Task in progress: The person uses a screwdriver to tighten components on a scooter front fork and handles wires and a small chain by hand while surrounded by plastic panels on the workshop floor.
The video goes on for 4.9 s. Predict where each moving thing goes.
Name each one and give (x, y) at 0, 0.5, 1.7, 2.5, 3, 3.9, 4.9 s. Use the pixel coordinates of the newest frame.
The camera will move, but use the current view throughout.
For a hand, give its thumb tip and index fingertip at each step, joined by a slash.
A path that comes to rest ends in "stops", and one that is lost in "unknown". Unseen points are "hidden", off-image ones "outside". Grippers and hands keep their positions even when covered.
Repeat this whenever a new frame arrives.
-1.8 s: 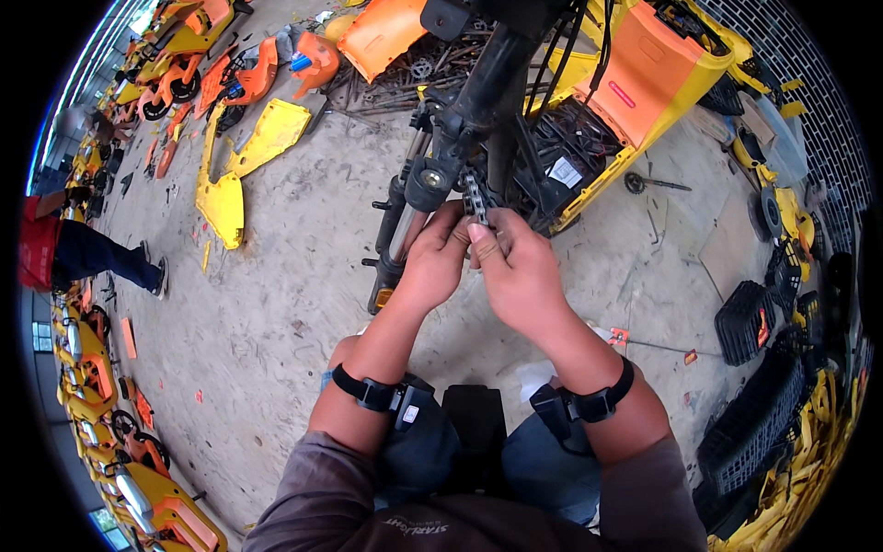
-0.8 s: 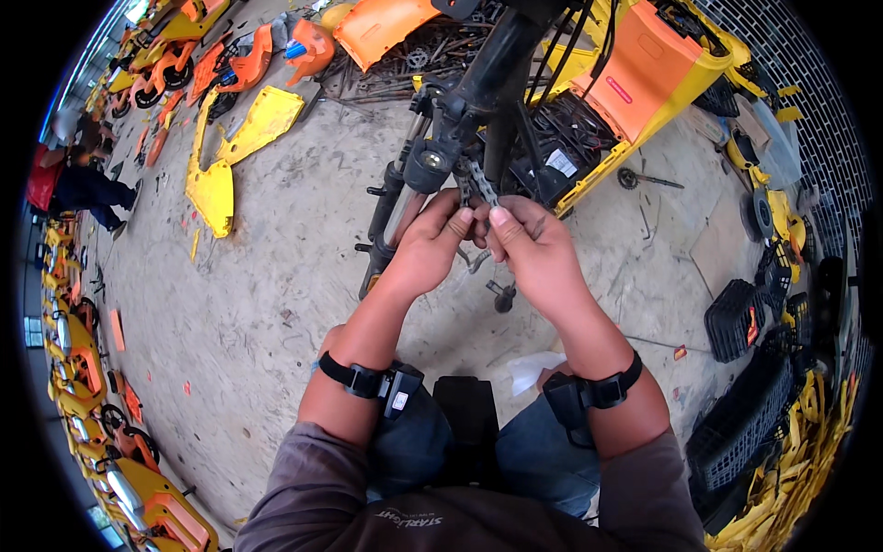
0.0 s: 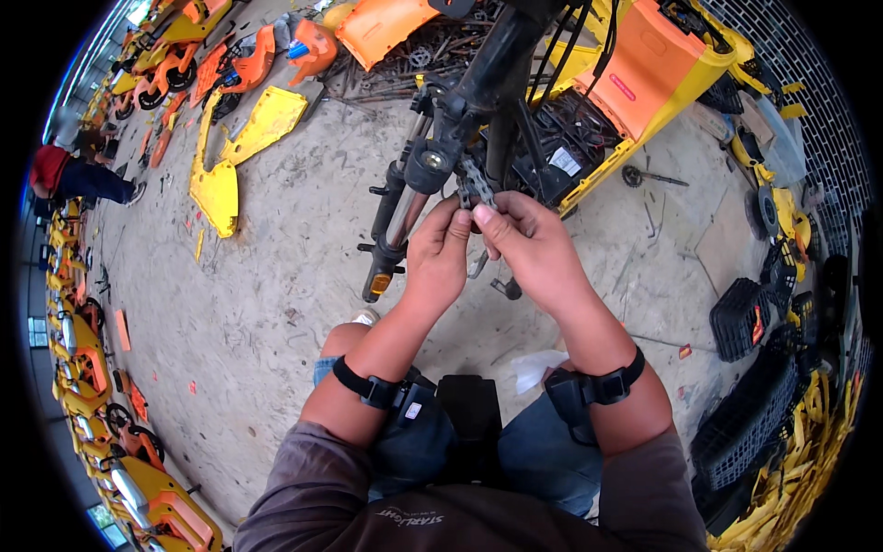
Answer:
black-handled screwdriver: (510, 287) hidden (496, 269) (479, 248) (469, 235) (475, 241) (490, 273)
left hand: (465, 212)/(474, 204) (463, 216)/(463, 200) (478, 233)/(466, 206) (458, 230)/(445, 197) (452, 215)/(442, 179) (456, 213)/(450, 189) (475, 204)/(476, 195)
right hand: (483, 211)/(477, 218) (478, 217)/(483, 213) (472, 185)/(456, 205) (463, 185)/(447, 200) (458, 187)/(456, 199) (456, 187)/(452, 191) (486, 180)/(481, 185)

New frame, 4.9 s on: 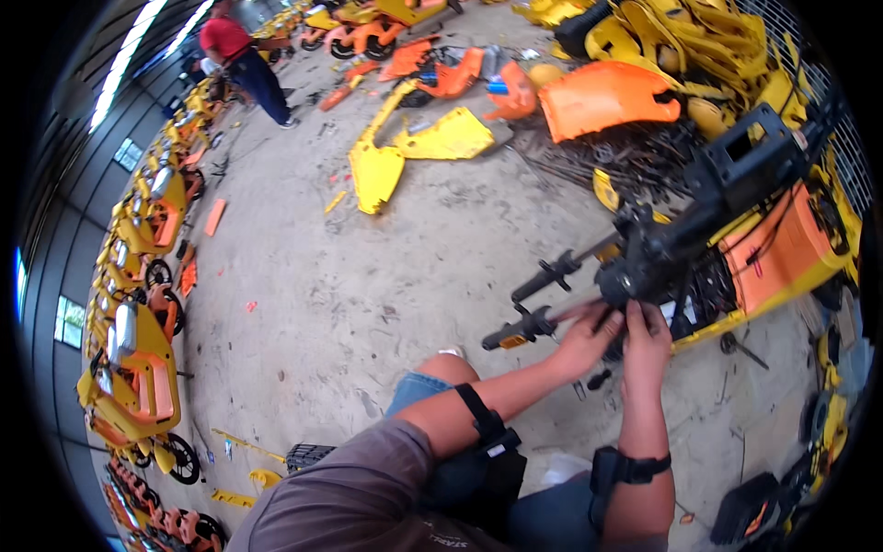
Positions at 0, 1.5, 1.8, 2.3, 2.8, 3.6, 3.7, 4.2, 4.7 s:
small metal chain: hidden (570, 346) (578, 346) (591, 350) (578, 348) hidden hidden hidden hidden
black-handled screwdriver: (602, 377) (569, 356) (580, 354) (586, 358) (576, 364) (595, 388) (602, 387) hidden hidden
small metal bolt: hidden (534, 280) (537, 276) (538, 273) (535, 272) (574, 276) (582, 273) hidden hidden
left hand: (617, 317)/(617, 309) (544, 288)/(552, 292) (547, 282)/(551, 289) (548, 279)/(550, 288) (548, 279)/(549, 279) (579, 282)/(570, 286) (589, 280)/(578, 281) (618, 297)/(608, 296) (590, 290)/(594, 265)
right hand: (636, 304)/(628, 306) (638, 280)/(612, 284) (635, 278)/(611, 287) (632, 272)/(606, 282) (619, 265)/(593, 271) (632, 308)/(617, 332) (635, 310)/(624, 327) (622, 308)/(624, 309) (565, 331)/(572, 332)

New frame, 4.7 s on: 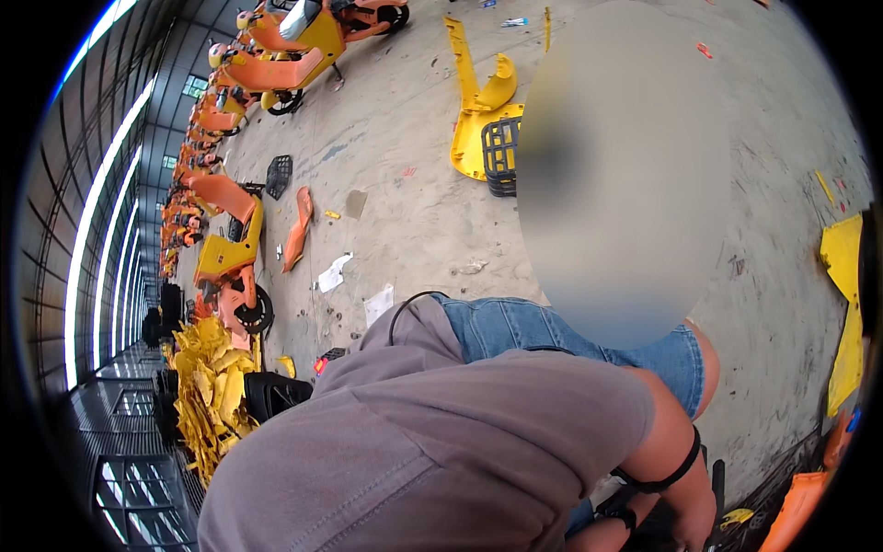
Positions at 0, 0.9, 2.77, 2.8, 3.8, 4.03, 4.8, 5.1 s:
left hand: outside outside (689, 542)/(686, 529) stops
right hand: (664, 468)/(659, 468) (645, 464)/(642, 465) (605, 485)/(600, 484) (605, 484)/(599, 483) (615, 482)/(608, 481) (631, 492)/(614, 490) (661, 494)/(667, 492) (670, 493)/(668, 490)

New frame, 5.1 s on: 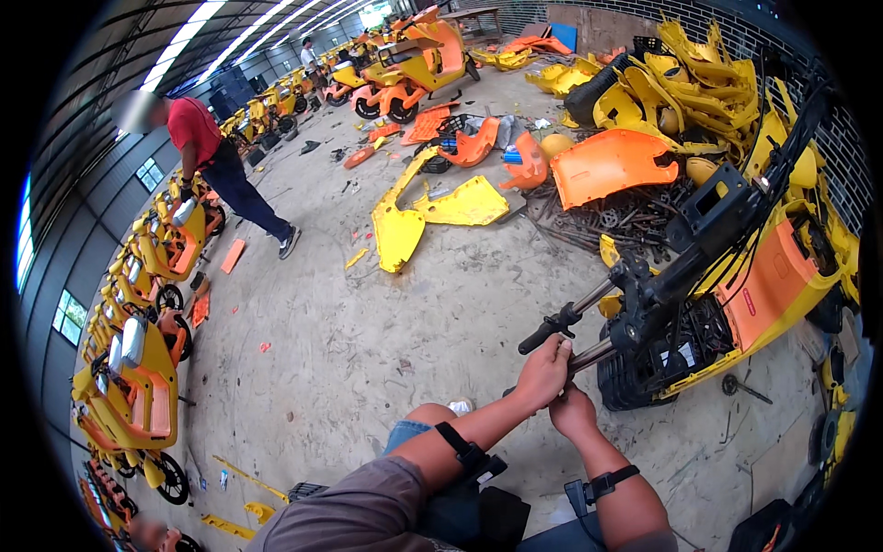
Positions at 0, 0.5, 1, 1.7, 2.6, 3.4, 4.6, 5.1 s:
small metal chain: hidden hidden hidden (597, 414) (558, 443) (582, 452) (567, 450) (576, 459)
black-handled screwdriver: hidden hidden hidden (580, 431) (560, 485) hidden hidden hidden
left hand: (570, 342)/(568, 354) (571, 343)/(569, 353) (569, 341)/(566, 350) (552, 366)/(559, 372) (552, 432)/(555, 416) (370, 484)/(371, 487) unknown
right hand: (551, 392)/(559, 389) (558, 390)/(560, 389) (547, 401)/(562, 414) (583, 416)/(590, 426) (547, 443)/(552, 441) (577, 456)/(583, 451) (563, 458)/(573, 451) (588, 467)/(594, 460)

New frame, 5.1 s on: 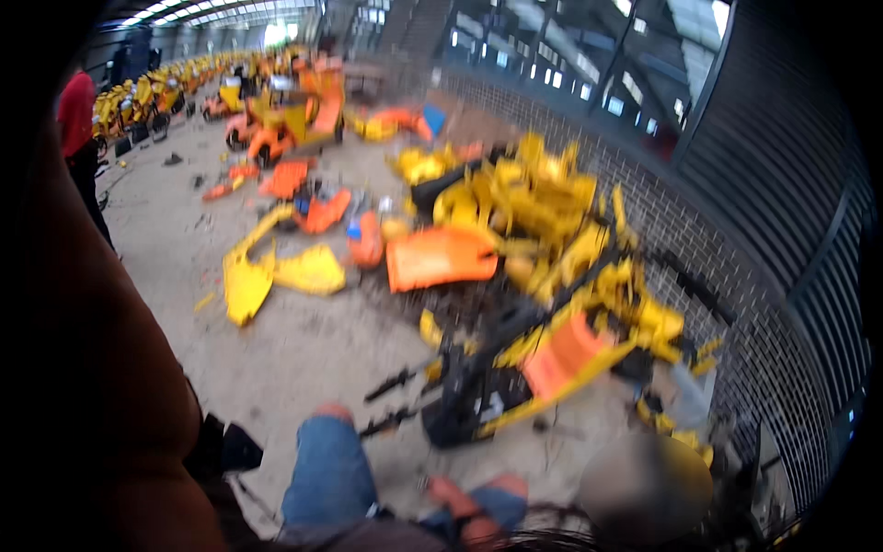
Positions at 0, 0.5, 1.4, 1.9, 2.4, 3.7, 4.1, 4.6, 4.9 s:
small metal chain: (414, 479) (423, 484) (411, 483) (404, 482) (411, 460) hidden (401, 440) (404, 434) (411, 451)
left hand: (207, 426)/(153, 326) (353, 496)/(397, 462) (353, 305)/(369, 217) (487, 467)/(552, 425) (259, 496)/(255, 493) (363, 425)/(351, 416) (353, 434)/(343, 418) (351, 439)/(341, 431) (334, 448)/(329, 442)
right hand: (423, 486)/(426, 481) (416, 492)/(420, 487) (398, 495)/(399, 493) (400, 486)/(404, 485) (406, 468)/(409, 470) (414, 482)/(416, 476) (426, 459)/(429, 462) (426, 469)/(423, 465) (416, 474)/(422, 471)

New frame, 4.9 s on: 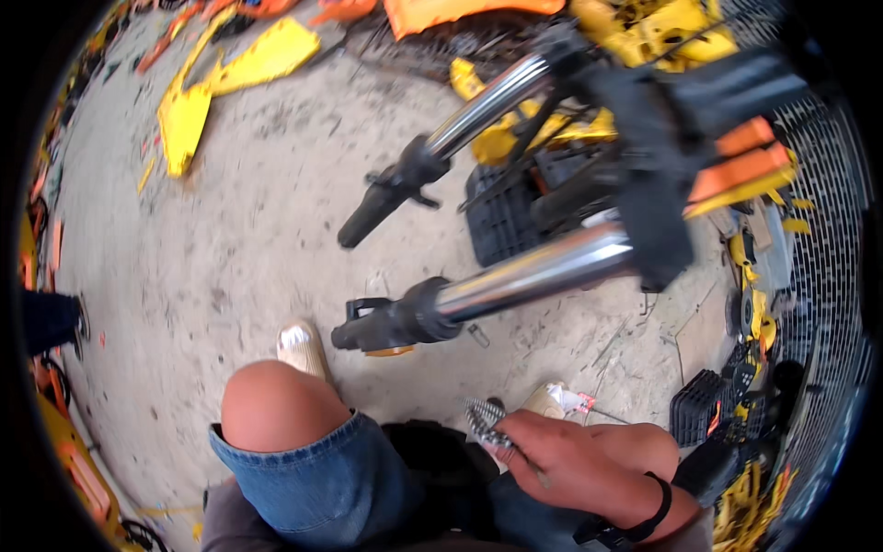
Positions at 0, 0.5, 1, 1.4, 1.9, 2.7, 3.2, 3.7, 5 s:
small metal chain: (488, 424) (543, 410) (545, 338) (527, 370) (512, 356) (517, 355) (517, 355) hidden hidden
black-handled screwdriver: hidden hidden (537, 372) hidden hidden (584, 317) (595, 375) (577, 378) (557, 357)
left hand: (310, 380)/(302, 361) (133, 291)/(140, 276) unknown
right hand: (498, 452)/(510, 443) (518, 404)/(519, 389) (519, 329)/(521, 330) (520, 361)/(521, 356) (514, 362)/(508, 351) (585, 328)/(592, 325) (590, 394)/(586, 366) (569, 384)/(561, 383) (547, 387)/(541, 369)

